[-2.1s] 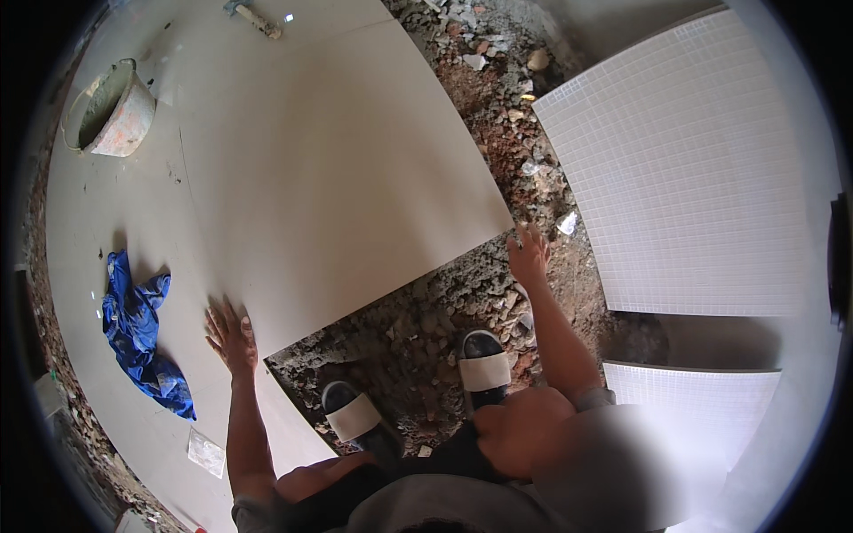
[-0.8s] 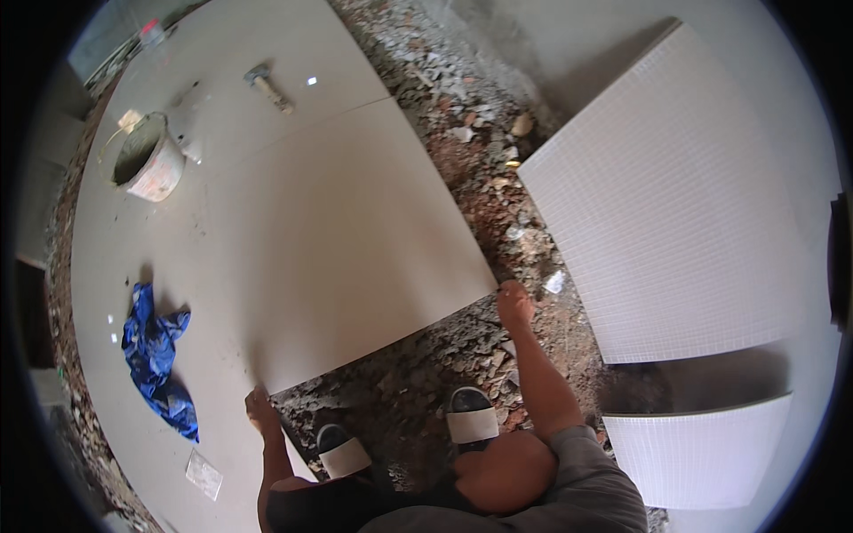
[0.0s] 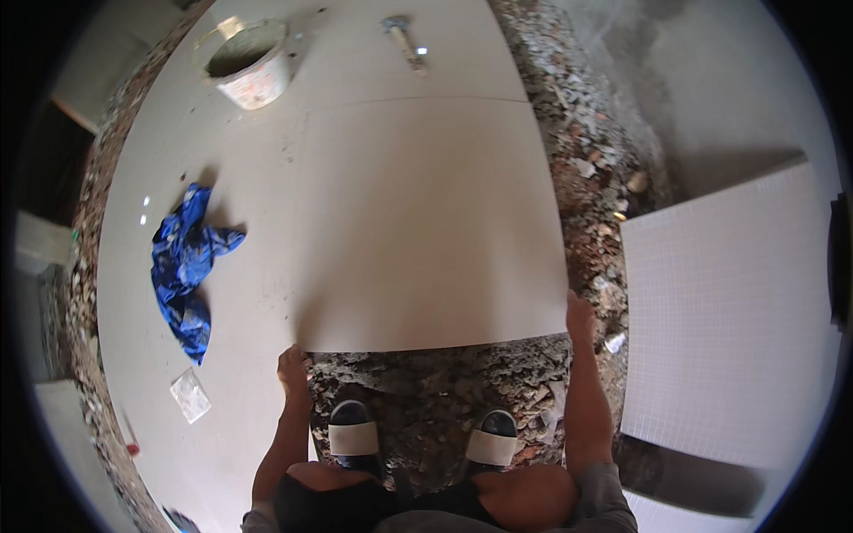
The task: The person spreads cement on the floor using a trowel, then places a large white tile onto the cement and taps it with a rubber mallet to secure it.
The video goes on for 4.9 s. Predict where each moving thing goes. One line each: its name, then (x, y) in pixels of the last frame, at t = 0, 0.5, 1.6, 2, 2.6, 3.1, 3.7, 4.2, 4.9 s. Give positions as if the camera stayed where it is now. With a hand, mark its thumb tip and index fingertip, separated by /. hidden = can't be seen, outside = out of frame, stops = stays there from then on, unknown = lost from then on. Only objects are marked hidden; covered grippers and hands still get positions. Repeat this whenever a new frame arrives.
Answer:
large white tile with cement smudges: (429, 224) (409, 226) (412, 229) (297, 65) (476, 11) (471, 32) (629, 6) (639, 17) (621, 27)
left hand: (294, 346)/(296, 346) (290, 347)/(295, 349) (244, 277)/(256, 307) (68, 331)/(88, 379) outside outside outside (494, 180)/(464, 192) outside
right hand: (569, 293)/(575, 307) (569, 279)/(573, 304) (622, 310)/(607, 343) (739, 323)/(711, 387) (605, 96)/(596, 130) (570, 98)/(571, 124) outside/(665, 4) (707, 35)/(710, 49) (727, 76)/(723, 82)

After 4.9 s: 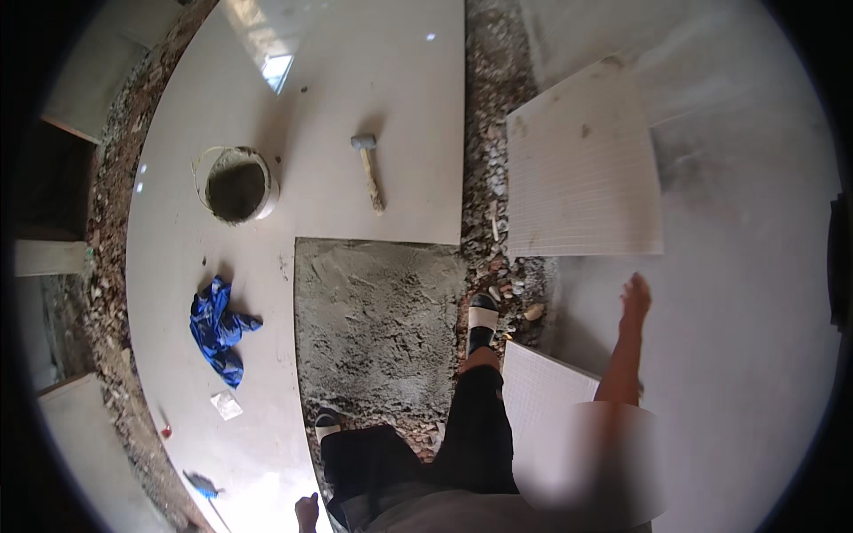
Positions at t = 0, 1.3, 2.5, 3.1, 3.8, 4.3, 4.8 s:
large clean white tile: (540, 393) (540, 393) (564, 440) (540, 457) (507, 394) (483, 372) (470, 365)
left hand: (313, 493)/(313, 505) (357, 439)/(354, 434) (435, 405)/(436, 399) (500, 524)/(518, 491) (458, 522)/(459, 492) (445, 512)/(450, 490) (434, 503)/(439, 484)
right hand: (632, 285)/(631, 282) (570, 526)/(582, 527) (584, 512)/(593, 519) outside (500, 460)/(490, 455) (505, 435)/(495, 434) (502, 430)/(495, 433)

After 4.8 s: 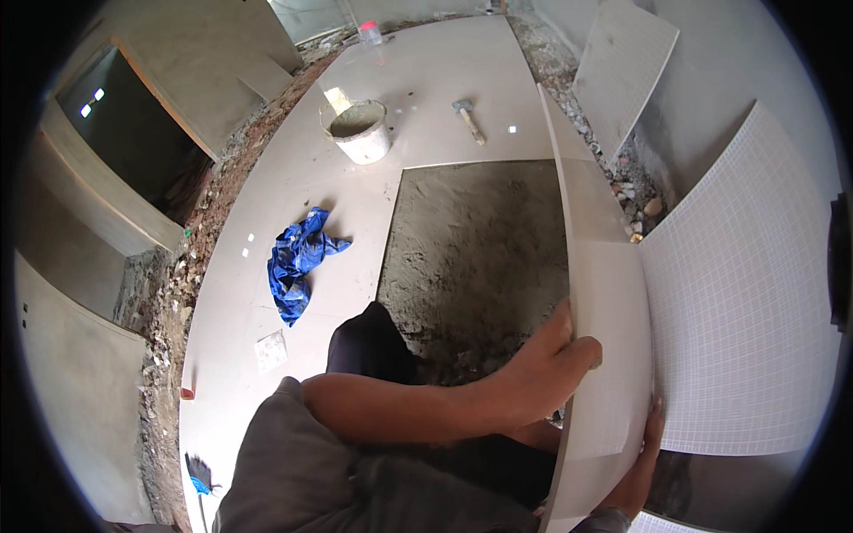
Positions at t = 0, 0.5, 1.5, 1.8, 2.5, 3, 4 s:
large clean white tile: (602, 306) (524, 253) (503, 280) (503, 273) (494, 264) stops
left hand: (594, 352)/(598, 306) (375, 230)/(398, 202) (373, 276)/(378, 284) (384, 262)/(385, 284) (383, 251)/(386, 270) (378, 249)/(380, 265) (383, 256)/(383, 272)
right hand: (659, 403)/(647, 423) (658, 346)/(639, 368) (629, 332)/(620, 349) (634, 314)/(645, 316) (624, 280)/(615, 305) (615, 280)/(609, 304) (607, 274)/(610, 294)

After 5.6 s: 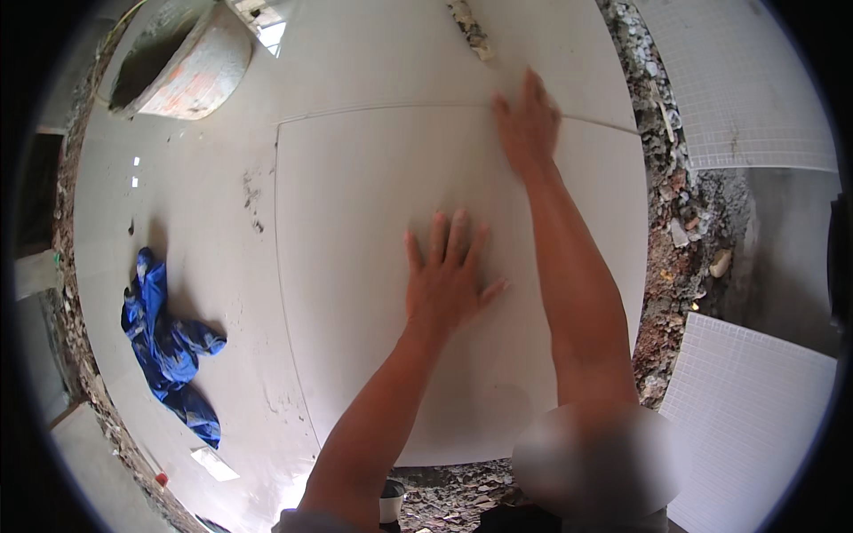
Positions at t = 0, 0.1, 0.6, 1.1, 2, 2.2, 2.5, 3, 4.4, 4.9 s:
rubber mallet with wooden handle: (464, 21) (464, 21) (489, 41) (591, 190) (649, 410) (672, 411) (609, 398) (606, 381) (598, 335) (586, 453)
left hand: (498, 275)/(477, 219) (499, 284)/(479, 229) (466, 274)/(460, 220) (468, 252)/(457, 200) (563, 306)/(569, 261) (560, 306)/(565, 259) unknown
right hand: (498, 95)/(528, 71) (475, 64)/(502, 41) (452, 104)/(457, 106) (526, 255)/(526, 247) (624, 430)/(618, 429) (628, 439)/(628, 435) (574, 426)/(582, 422) (561, 421)/(574, 416) (552, 374)/(554, 378) (564, 483)/(568, 478)

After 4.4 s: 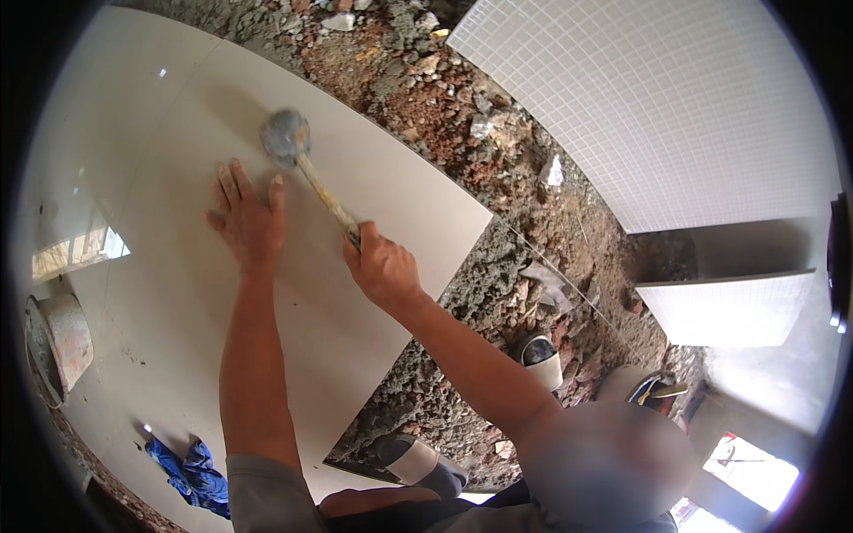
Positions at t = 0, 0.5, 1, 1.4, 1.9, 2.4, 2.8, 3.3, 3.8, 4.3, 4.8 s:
rubber mallet with wooden handle: (315, 180) (430, 279) (353, 206) (341, 186) (317, 202) (339, 223) stops
metal trowel with wooden handle: (665, 392) (665, 392) (665, 392) (665, 392) (665, 392) (665, 392) (665, 392) (656, 390) (644, 333) (573, 167) (251, 17)
left hand: (278, 182)/(234, 165) (276, 241)/(233, 223) (270, 277)/(228, 272) (287, 222)/(246, 212) (261, 239)/(231, 228) (237, 240)/(212, 227) (233, 236)/(213, 220) (237, 279)/(214, 261) (261, 264)/(232, 255) (264, 229)/(230, 216) (268, 241)/(233, 224)
right hand: (346, 245)/(365, 241) (489, 321)/(503, 308) (406, 256)/(417, 241) (397, 239)/(403, 219) (376, 254)/(373, 225) (600, 301)/(598, 297) (678, 391)/(687, 383) (668, 383)/(673, 376) (661, 425)/(663, 425) (602, 217)/(605, 216) (270, 37)/(286, 18)

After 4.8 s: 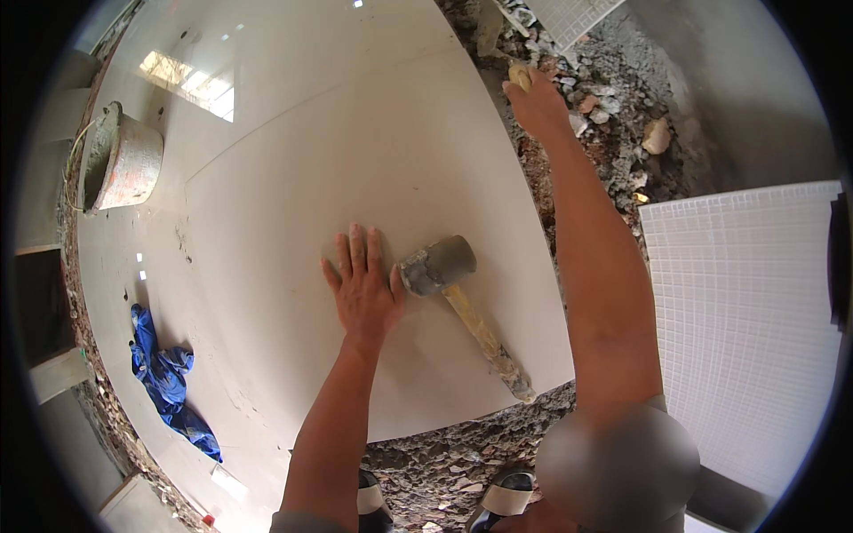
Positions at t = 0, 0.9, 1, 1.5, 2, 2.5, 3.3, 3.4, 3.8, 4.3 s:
rubber mallet with wooden handle: (464, 310) (464, 310) (464, 310) (464, 310) (464, 310) (484, 297) (487, 202) (481, 200) (475, 231) (343, 197)
metal trowel with wooden handle: (501, 48) (527, 149) (540, 186) (618, 425) (636, 422) stops
left hand: (391, 269)/(370, 231) (379, 268)/(365, 228) (378, 268)/(365, 227) (387, 303)/(360, 269) (402, 334)/(377, 301) (414, 250)/(394, 212) (434, 249)/(401, 206) unknown
right hand: (510, 86)/(530, 75) (553, 205)/(567, 179) (560, 246)/(573, 217) (604, 452)/(621, 443) (593, 435)/(617, 425) (495, 356)/(515, 325) (486, 268)/(506, 250) (487, 272)/(503, 255) (486, 284)/(502, 269) (352, 276)/(375, 257)

